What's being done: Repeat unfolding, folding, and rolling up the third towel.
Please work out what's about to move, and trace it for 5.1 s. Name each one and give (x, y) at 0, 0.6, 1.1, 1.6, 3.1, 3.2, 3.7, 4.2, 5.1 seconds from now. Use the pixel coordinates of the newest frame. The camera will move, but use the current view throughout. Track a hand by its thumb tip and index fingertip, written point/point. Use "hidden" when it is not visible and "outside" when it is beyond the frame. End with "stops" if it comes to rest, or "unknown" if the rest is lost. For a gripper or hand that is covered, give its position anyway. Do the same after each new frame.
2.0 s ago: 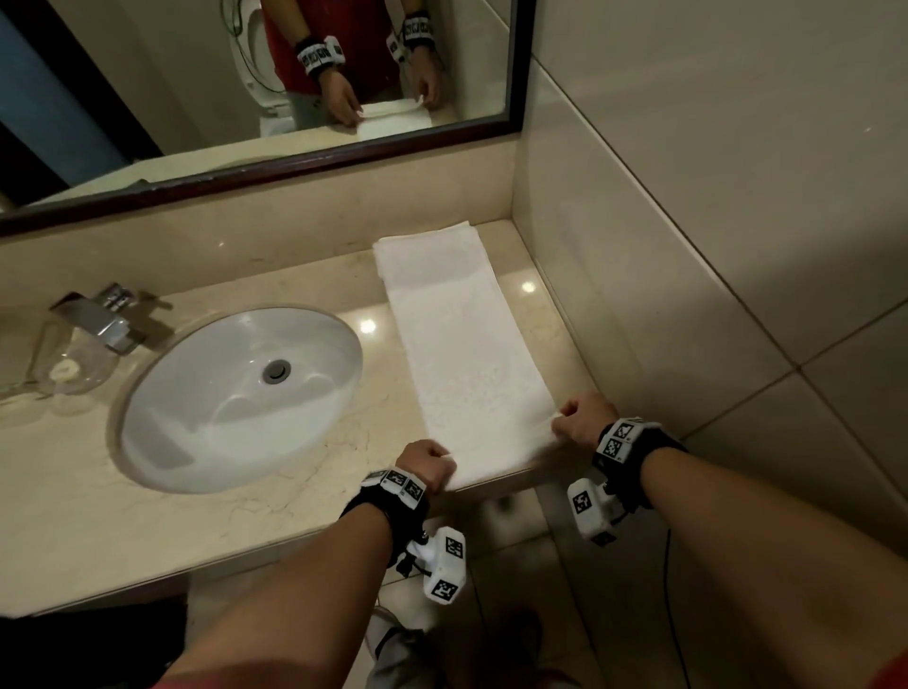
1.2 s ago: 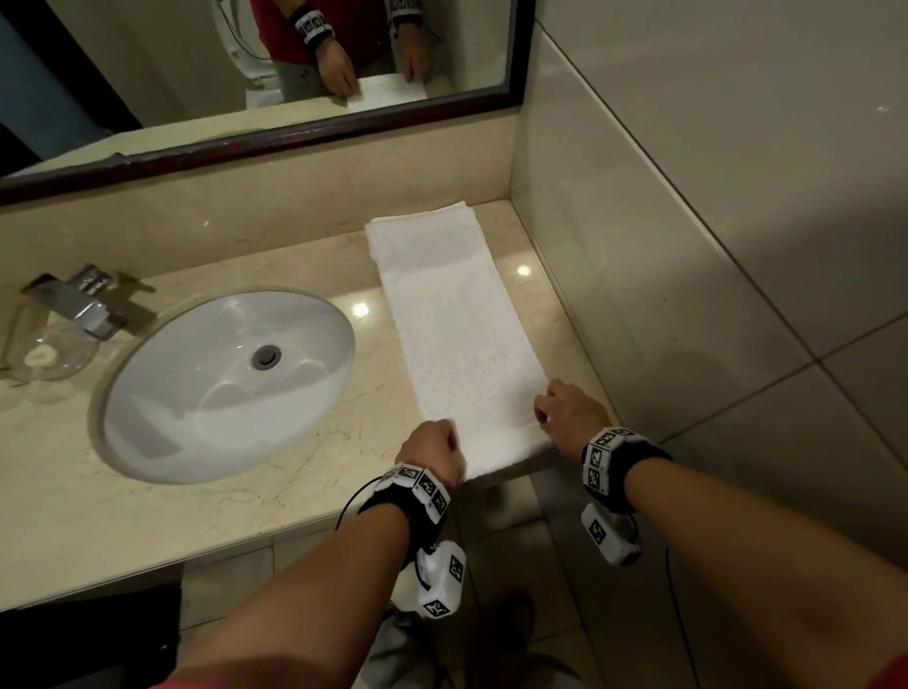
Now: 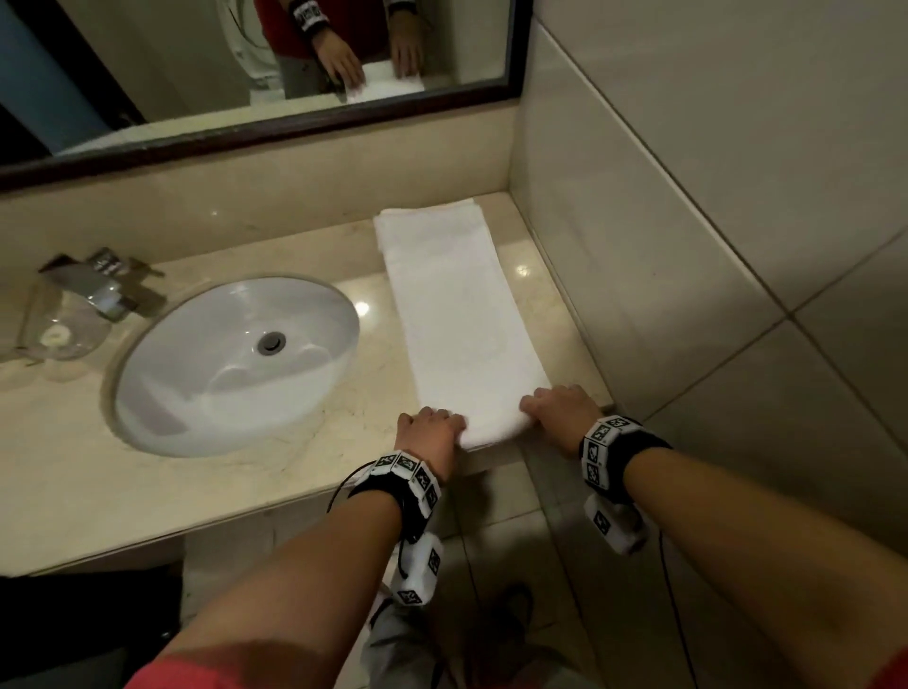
left hand: (450, 438)/(463, 417) (434, 412)/(447, 410) (439, 418)/(440, 414) (448, 419)/(454, 421) (444, 402)/(446, 394) (443, 400)/(445, 392) (438, 397)/(437, 394) (457, 418)/(463, 391) (459, 432)/(462, 398)
right hand: (546, 415)/(528, 407) (535, 404)/(522, 395) (535, 395)/(526, 391) (529, 414)/(524, 399) (528, 387)/(517, 376) (527, 383)/(518, 376) (515, 376)/(508, 373) (518, 397)/(515, 389) (521, 419)/(499, 387)

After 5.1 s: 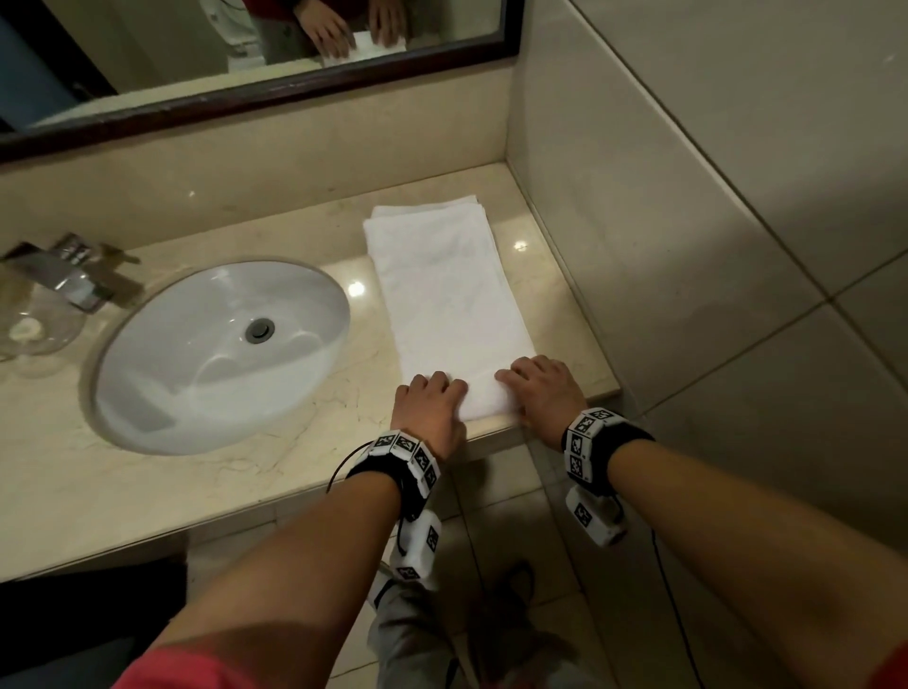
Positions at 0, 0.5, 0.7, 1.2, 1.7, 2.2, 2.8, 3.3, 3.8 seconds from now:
left hand: (458, 424)/(460, 389) (458, 421)/(456, 390) (443, 415)/(449, 390) (426, 386)/(439, 375) (420, 378)/(431, 379) (435, 388)/(441, 372) (445, 413)/(445, 376) (459, 419)/(451, 387) (441, 405)/(449, 383)
right hand: (523, 409)/(499, 376) (520, 399)/(501, 371) (518, 396)/(504, 372) (505, 369)/(498, 360) (507, 357)/(504, 357) (511, 378)/(505, 365) (520, 412)/(502, 376) (518, 404)/(492, 377) (505, 393)/(497, 368)

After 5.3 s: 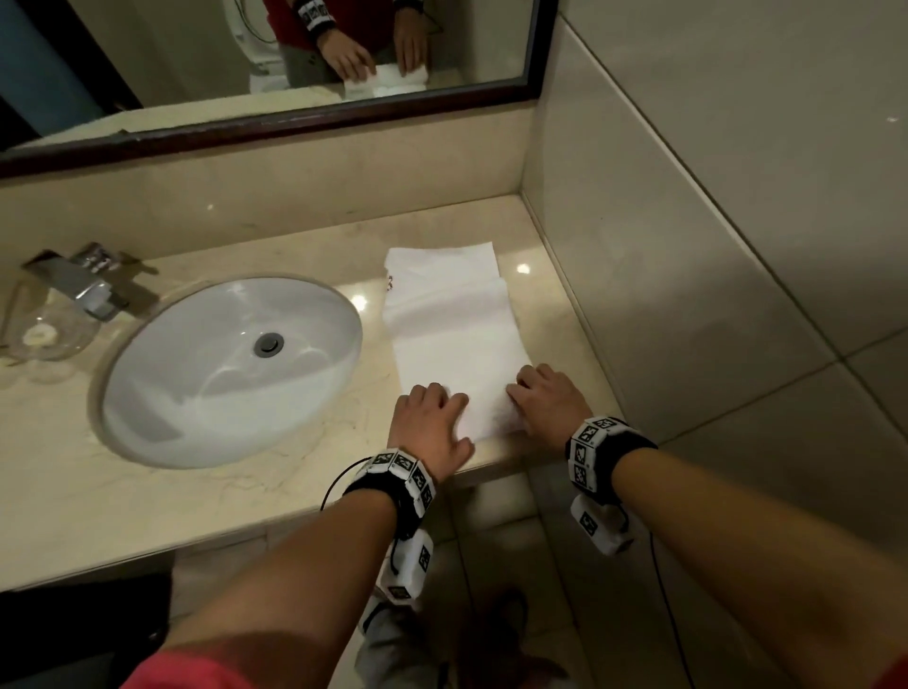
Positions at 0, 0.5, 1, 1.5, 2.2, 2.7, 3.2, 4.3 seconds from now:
white towel with red flower logo: (455, 344) (461, 346) (459, 352) (452, 347) (448, 340) (446, 346) (447, 349) (457, 371)
left hand: (468, 445)/(460, 407) (455, 452)/(461, 409) (467, 455)/(466, 412) (449, 435)/(451, 405) (444, 402)/(440, 385) (439, 399)/(434, 394) (440, 403)/(452, 390) (464, 460)/(451, 411)
right hand: (528, 421)/(522, 407) (535, 447)/(510, 411) (518, 424)/(491, 398) (510, 415)/(494, 388) (502, 391)/(496, 375) (504, 382)/(496, 369) (517, 409)/(515, 404) (524, 441)/(495, 401)

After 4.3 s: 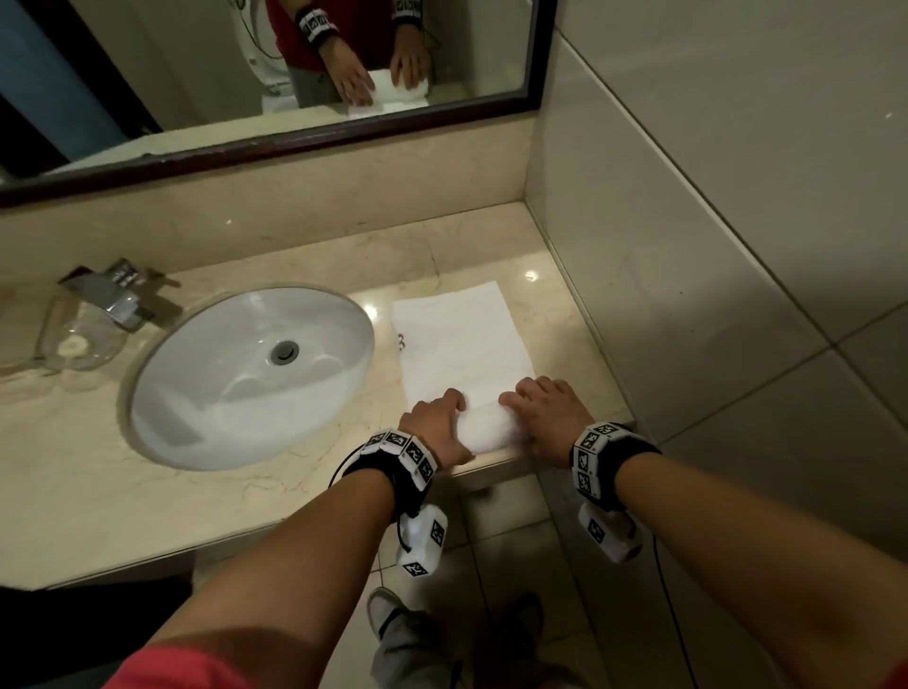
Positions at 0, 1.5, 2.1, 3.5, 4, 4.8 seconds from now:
white towel with red flower logo: (467, 372) (457, 367) (463, 365) (461, 395) (459, 391) (469, 385)
left hand: (475, 458)/(461, 411) (431, 390)/(440, 377) (437, 428)/(446, 387) (447, 422)/(444, 402) (441, 395)/(437, 378) (457, 422)/(449, 382)
right hand: (533, 438)/(504, 400) (504, 386)/(495, 349) (521, 405)/(507, 378) (500, 418)/(495, 384) (492, 389)/(490, 369) (513, 405)/(499, 381)

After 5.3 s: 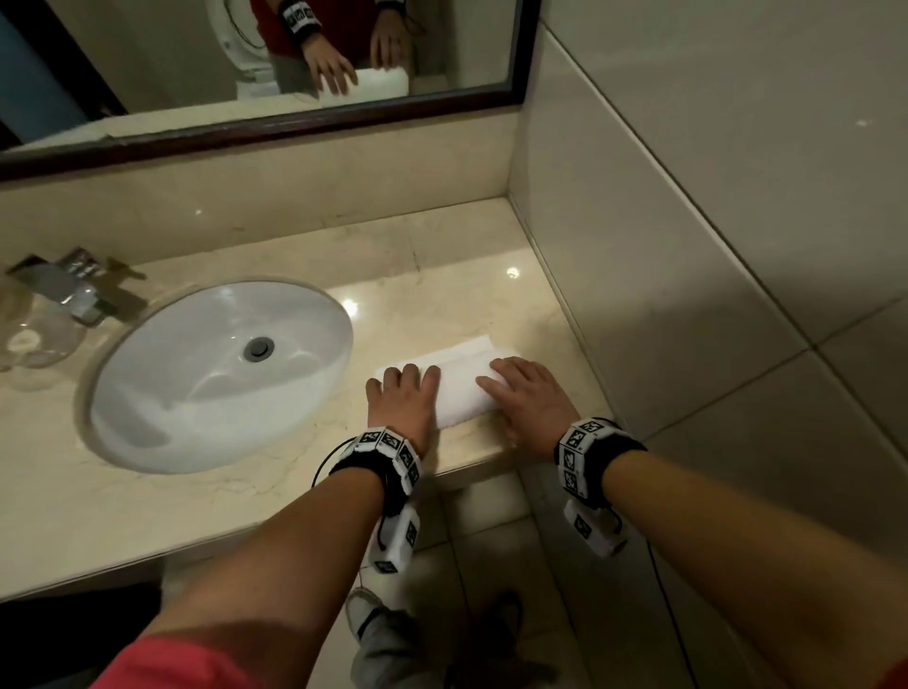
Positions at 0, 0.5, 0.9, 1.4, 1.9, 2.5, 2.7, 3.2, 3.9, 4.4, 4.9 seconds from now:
white towel with red flower logo: (458, 386) (450, 399) (443, 387) (439, 388) (436, 362) (427, 233) (381, 233) (233, 259) (32, 260) outside outside
left hand: (426, 418)/(431, 369) (438, 430)/(424, 380) (439, 414)/(423, 367) (421, 423)/(422, 362) (409, 363)/(408, 308) (442, 232)/(424, 237) (411, 247)/(381, 240) (236, 290)/(225, 251) (16, 322)/outside outside outside
right hand: (513, 444)/(489, 397) (501, 447)/(468, 389) (478, 403)/(450, 350) (473, 392)/(446, 349) (451, 389)/(459, 367) (421, 267)/(431, 269) (370, 281)/(379, 273) (263, 287)/(266, 254) (97, 275)/(52, 239) outside outside

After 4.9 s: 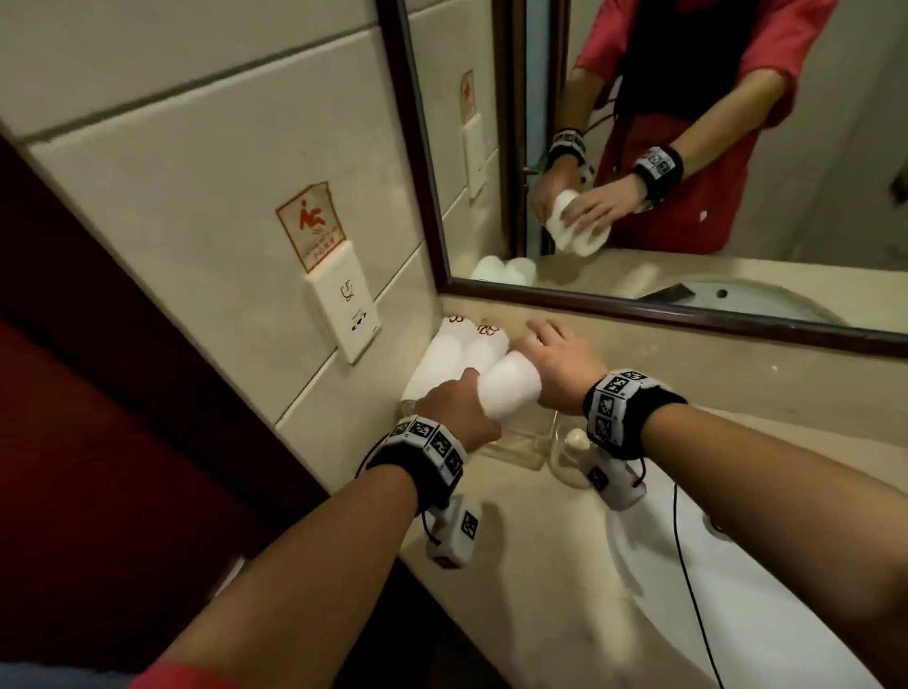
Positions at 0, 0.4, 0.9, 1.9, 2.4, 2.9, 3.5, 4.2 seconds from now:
white towel with red flower logo: (506, 385) (527, 376) (537, 381) (514, 372) (512, 372) stops
left hand: (495, 429)/(479, 389) (522, 419)/(498, 393) (553, 411)/(523, 366) (524, 395)/(508, 357) (512, 379)/(500, 352) (482, 372)/(466, 345) (483, 370)/(469, 347) (500, 345)/(482, 326)
right hand: (523, 389)/(513, 340) (548, 379)/(563, 357) (537, 374)/(545, 372) (516, 368)/(517, 365) (509, 374)/(512, 367) (511, 372)/(536, 352) (501, 367)/(529, 348) (511, 348)/(530, 333)

